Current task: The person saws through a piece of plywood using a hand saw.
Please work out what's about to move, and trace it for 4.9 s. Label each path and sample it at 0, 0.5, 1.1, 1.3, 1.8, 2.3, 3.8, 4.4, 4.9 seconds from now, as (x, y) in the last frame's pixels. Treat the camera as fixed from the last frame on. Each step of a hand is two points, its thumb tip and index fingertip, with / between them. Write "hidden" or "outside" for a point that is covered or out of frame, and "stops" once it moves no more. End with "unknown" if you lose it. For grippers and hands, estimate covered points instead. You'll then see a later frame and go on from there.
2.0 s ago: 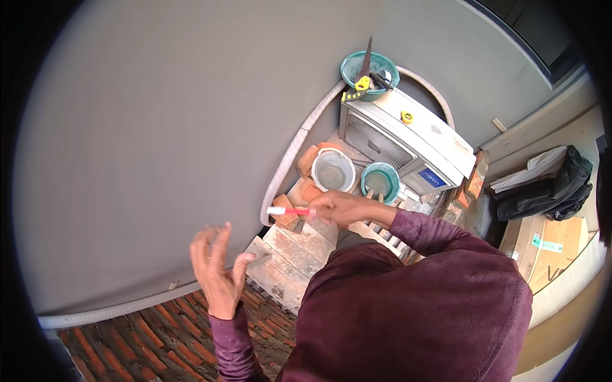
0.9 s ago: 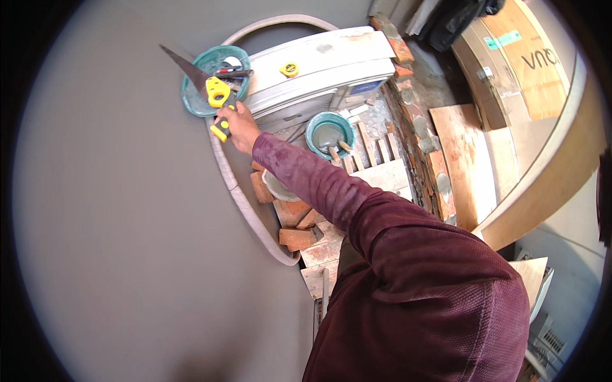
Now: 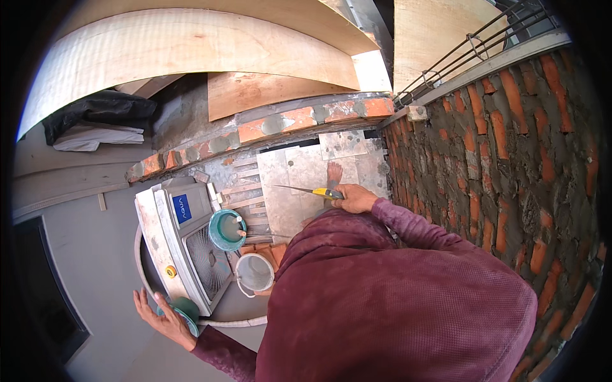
hand saw with yellow handle: (316, 192) (372, 159) (371, 77) (364, 51) (350, 66) (344, 72) (349, 35) (344, 64) (375, 62)
long folded plywood piece: (206, 40) (206, 40) (206, 40) (240, 4) (292, 36) (294, 35) (287, 31) (282, 30) (293, 31)
left hand: (154, 297)/(141, 290) (233, 163)/(226, 149) (311, 12)/(313, 5) outside (335, 11)/(328, 8) (336, 11)/(322, 6) (331, 5)/(317, 1) (328, 3)/outside (333, 5)/(326, 2)
right hand: (334, 203)/(336, 197) (381, 178)/(384, 178) (379, 103)/(366, 106) (369, 74)/(355, 76) (358, 87)/(347, 90) (353, 93)/(346, 94) (353, 56)/(347, 60) (358, 77)/(351, 80) (365, 75)/(368, 74)

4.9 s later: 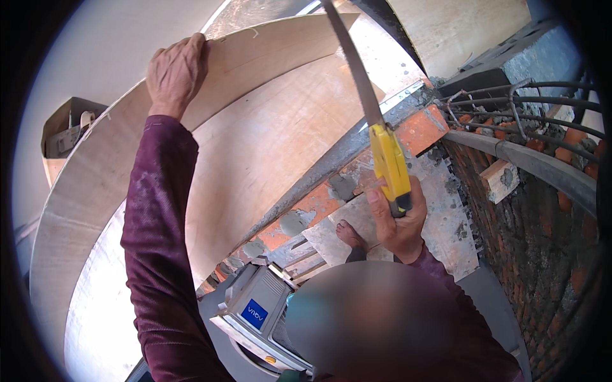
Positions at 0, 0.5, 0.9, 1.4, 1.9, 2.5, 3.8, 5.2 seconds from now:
hand saw with yellow handle: (378, 126) (139, 61) (152, 44) (147, 32) (168, 20) (102, 88) (128, 275) (126, 283)
long folded plywood piece: (206, 129) (92, 304) (80, 335) (74, 326) (77, 336) (105, 347) (217, 306) (202, 315)
left hand: (209, 43)/(197, 48) (138, 342)/(121, 355) outside/(127, 367) (114, 365)/(117, 347) (121, 379)/(117, 365) outside/(136, 381) outside (163, 303)/(156, 300)
right hand: (369, 193)/(378, 177) (170, 126)/(176, 78) (176, 93)/(181, 52) (184, 72)/(183, 33) (195, 53)/(200, 18) (129, 116)/(127, 83) (161, 304)/(146, 285) (144, 314)/(162, 304)

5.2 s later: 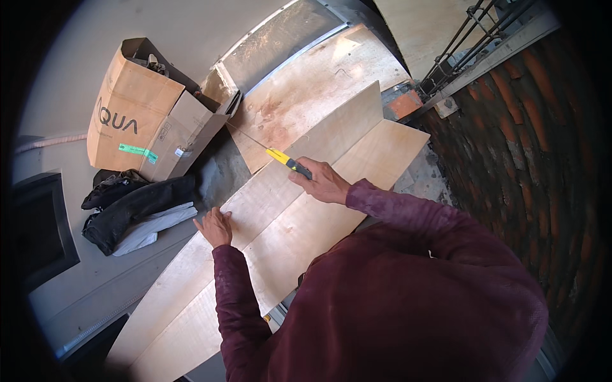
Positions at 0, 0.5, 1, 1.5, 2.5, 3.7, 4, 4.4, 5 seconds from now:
hand saw with yellow handle: (270, 151) (346, 176) (347, 179) (327, 158) (331, 169) (311, 149) (327, 163) (339, 173) (313, 150)
long folded plywood piece: (260, 234) (277, 217) (285, 212) (289, 207) (290, 208) (293, 206) (289, 205) (289, 208) (292, 204)
left hand: (228, 215)/(219, 211) (276, 157)/(262, 153) (288, 160)/(275, 158) (292, 156)/(281, 152) (286, 160)/(275, 159) (291, 155)/(281, 152) (290, 155)/(280, 153) (288, 156)/(276, 156) (290, 151)/(280, 151)
right hand: (290, 176)/(299, 175) (376, 196)/(372, 208) (375, 200)/(374, 206) (357, 181)/(354, 185) (359, 187)/(359, 196) (335, 163)/(338, 171) (350, 176)/(350, 182) (366, 189)/(366, 194) (336, 160)/(338, 168)

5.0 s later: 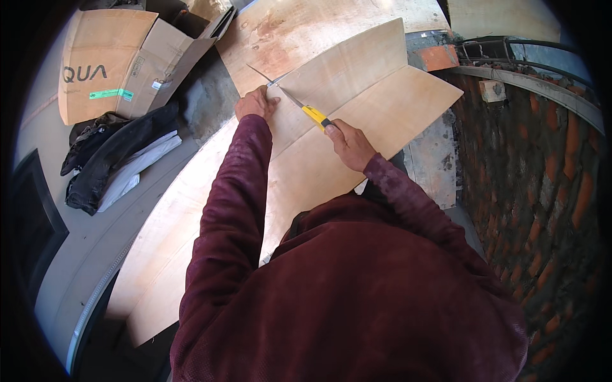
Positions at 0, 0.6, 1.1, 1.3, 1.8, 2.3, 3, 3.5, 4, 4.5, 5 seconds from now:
hand saw with yellow handle: (304, 108) (343, 151) (344, 156) (297, 101) (299, 106) (306, 117) (315, 122) (314, 130) (381, 178) (426, 76) (418, 79)
long folded plywood piece: (275, 162) (268, 166) (265, 167) (276, 160) (278, 162) (276, 166) (274, 163) (273, 163) (269, 162) (300, 135) (310, 125)
left hand: (275, 98)/(262, 96) (269, 103)/(256, 102) (266, 104)/(252, 103) (279, 99)/(265, 97) (277, 98)/(264, 96) (275, 102)/(261, 101) (274, 98)/(261, 96) (275, 101)/(263, 99) (266, 105)/(254, 94) (277, 70)/(270, 87) (328, 36)/(318, 52)
right hand: (334, 127)/(335, 133) (379, 178)/(371, 185) (378, 184)/(375, 190) (324, 115)/(326, 126) (326, 118)/(326, 130) (333, 132)/(334, 144) (344, 138)/(341, 152) (342, 154)/(340, 161) (419, 217)/(410, 211) (434, 106)/(417, 99) (426, 103)/(409, 97)

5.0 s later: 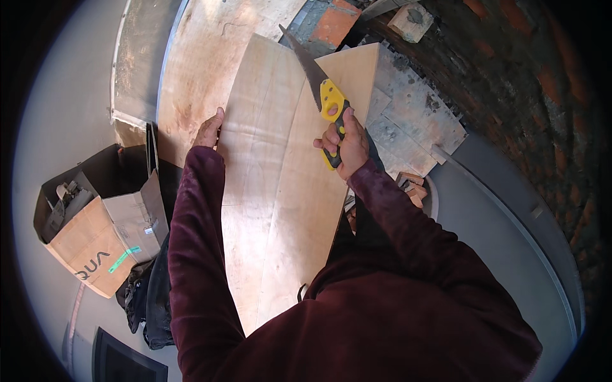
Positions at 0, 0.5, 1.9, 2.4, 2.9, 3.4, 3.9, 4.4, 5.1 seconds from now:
hand saw with yellow handle: (324, 86) (321, 84) (321, 82) (315, 82) (316, 81) (318, 82) (321, 85) (306, 85) (329, 99)
left hand: (220, 108)/(229, 123) (245, 105)/(234, 108) (243, 103)/(235, 104) (245, 101)/(236, 103) (244, 103)/(235, 106) (246, 101)/(233, 110) (244, 103)/(236, 107) (246, 101)/(237, 106) (243, 103)/(233, 109)
right hand: (353, 106)/(331, 114) (344, 103)/(322, 113) (339, 97)/(318, 111) (336, 102)/(315, 113) (337, 99)/(315, 111) (338, 99)/(319, 112) (345, 99)/(324, 112) (337, 112)/(315, 126) (351, 112)/(331, 124)

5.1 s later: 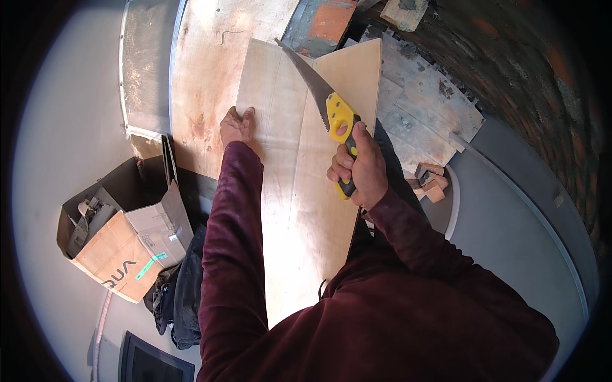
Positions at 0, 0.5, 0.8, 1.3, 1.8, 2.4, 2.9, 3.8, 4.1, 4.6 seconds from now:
hand saw with yellow handle: (331, 100) (321, 69) (329, 91) (339, 88) (323, 87) (321, 86) (283, 83) (312, 85) (310, 61) (316, 80)
left hand: (253, 109)/(244, 115) (257, 108)/(248, 114) (255, 110)/(244, 118) (264, 109)/(253, 116) (252, 105)/(242, 110) (255, 90)/(243, 93) (255, 91)/(242, 98) (253, 91)/(241, 97) (264, 87)/(250, 91) (259, 89)/(246, 94)
right hand: (355, 111)/(336, 126) (345, 85)/(329, 99) (357, 102)/(338, 117) (373, 108)/(352, 123) (359, 108)/(333, 122) (358, 100)/(334, 115) (325, 102)/(300, 124) (346, 97)/(326, 115) (336, 71)/(319, 85) (352, 92)/(331, 106)

